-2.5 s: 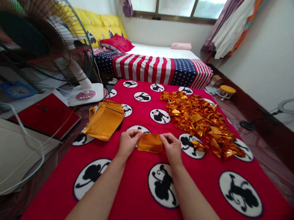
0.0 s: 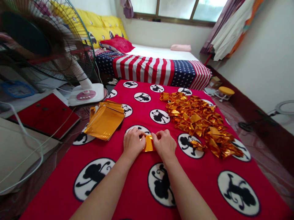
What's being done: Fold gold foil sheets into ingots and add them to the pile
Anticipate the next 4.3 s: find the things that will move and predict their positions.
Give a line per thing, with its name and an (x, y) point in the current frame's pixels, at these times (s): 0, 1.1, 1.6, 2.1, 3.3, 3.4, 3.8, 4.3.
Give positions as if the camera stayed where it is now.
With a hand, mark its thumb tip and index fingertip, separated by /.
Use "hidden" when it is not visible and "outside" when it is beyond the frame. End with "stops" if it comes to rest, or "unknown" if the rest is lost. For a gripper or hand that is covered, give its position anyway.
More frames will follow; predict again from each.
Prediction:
left hand: (143, 136)/(145, 136) (146, 136)/(145, 137) (144, 135)/(144, 136) (145, 135)/(144, 136) (147, 145)/(152, 138) (143, 144)/(148, 137) (142, 134)/(143, 130) (144, 133)/(142, 134)
right hand: (154, 134)/(156, 137) (163, 136)/(158, 136) (140, 147)/(142, 135) (158, 146)/(157, 135) (158, 149)/(157, 136) (158, 149)/(158, 135) (157, 149)/(157, 135) (153, 146)/(155, 133)

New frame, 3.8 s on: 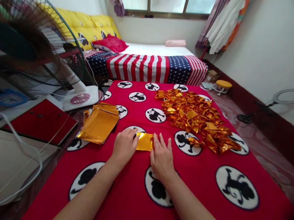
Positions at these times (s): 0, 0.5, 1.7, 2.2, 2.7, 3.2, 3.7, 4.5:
gold foil sheet: (146, 142) (146, 142) (146, 142) (146, 142) (150, 136) (145, 141) (146, 141) (146, 134)
left hand: (137, 135)/(138, 131) (140, 134)/(138, 135) (140, 133)/(139, 132) (136, 132)/(133, 134) (131, 128)/(131, 131) (133, 129)/(134, 130) (140, 134)/(140, 131) (136, 130)/(134, 125)
right hand: (153, 149)/(153, 135) (149, 147)/(150, 132) (150, 147)/(153, 134) (153, 147)/(153, 134) (159, 132)/(162, 123) (157, 134)/(156, 130) (157, 134)/(157, 130) (161, 132)/(161, 126)

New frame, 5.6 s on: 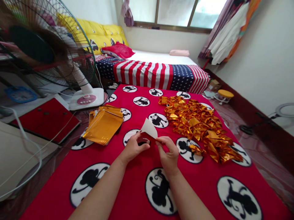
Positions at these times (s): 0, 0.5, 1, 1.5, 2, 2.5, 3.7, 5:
gold foil sheet: (149, 131) (150, 134) (149, 151) (152, 146) (152, 148) (153, 144) (149, 144) (149, 142)
left hand: (150, 144)/(150, 135) (149, 140)/(152, 133) (149, 140)/(153, 141) (147, 136)/(149, 135) (148, 139)/(151, 139) (151, 149)/(151, 131) (143, 138)/(146, 138) (144, 150)/(149, 146)
right hand: (159, 142)/(157, 139) (154, 147)/(150, 142) (157, 142)/(158, 134) (165, 137)/(161, 135) (159, 140)/(159, 134) (161, 140)/(162, 138) (161, 142)/(156, 141) (159, 150)/(155, 150)

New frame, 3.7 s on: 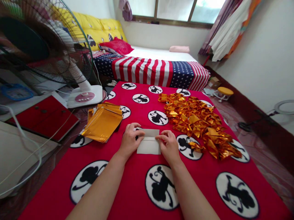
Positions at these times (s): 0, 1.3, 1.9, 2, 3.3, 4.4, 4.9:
left hand: (143, 136)/(145, 135) (144, 147)/(149, 143) (143, 141)/(145, 140) (143, 141)/(145, 139) (139, 138)/(141, 134) stops
right hand: (161, 139)/(156, 138) (159, 147)/(155, 147) (157, 139)/(158, 143) (157, 139)/(159, 143) (161, 139)/(161, 142) stops

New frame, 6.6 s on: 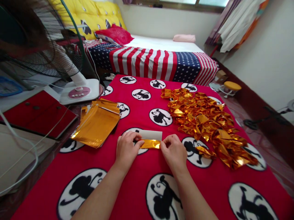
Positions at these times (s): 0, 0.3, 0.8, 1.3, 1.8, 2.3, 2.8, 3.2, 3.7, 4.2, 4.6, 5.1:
left hand: (141, 140)/(141, 139) (141, 141)/(139, 140) (139, 139)/(138, 141) (139, 139)/(140, 140) (149, 139)/(144, 143) (152, 140)/(145, 142) (147, 144)/(145, 143) (148, 145)/(144, 143) (147, 146)/(144, 143) (141, 145)/(144, 142) (142, 146)/(145, 144) (147, 146)/(144, 143)
right hand: (164, 142)/(164, 146) (164, 142)/(164, 145) (164, 142)/(164, 145) (164, 142)/(164, 144) (163, 142)/(161, 141) (157, 140)/(159, 142) (160, 143)/(160, 141) (154, 145)/(160, 140) (155, 146)/(160, 141) (164, 148)/(160, 141) (159, 146)/(159, 141) (154, 146)/(160, 141)

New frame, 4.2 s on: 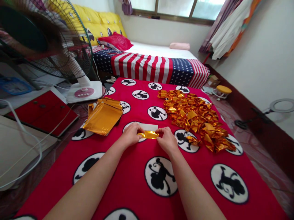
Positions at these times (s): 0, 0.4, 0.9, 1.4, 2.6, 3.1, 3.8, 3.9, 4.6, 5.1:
gold foil sheet: (148, 131) (148, 131) (148, 131) (148, 131) (148, 130) (148, 131) (148, 132) (149, 132) (147, 124) (151, 130)
left hand: (141, 136)/(143, 134) (141, 136)/(144, 135) (146, 136)/(143, 134) (141, 136)/(144, 135) (142, 134)/(143, 134) (140, 133)/(142, 132) (147, 143)/(149, 133) (146, 143)/(147, 133) (144, 127)/(145, 127) (150, 133)/(148, 130)
right hand: (160, 137)/(156, 132) (156, 136)/(156, 133) (152, 136)/(156, 132) (157, 136)/(156, 133) (142, 143)/(142, 130) (150, 145)/(156, 132) (150, 145)/(156, 133) (151, 145)/(156, 133) (156, 132)/(164, 121) (153, 129)/(154, 124)

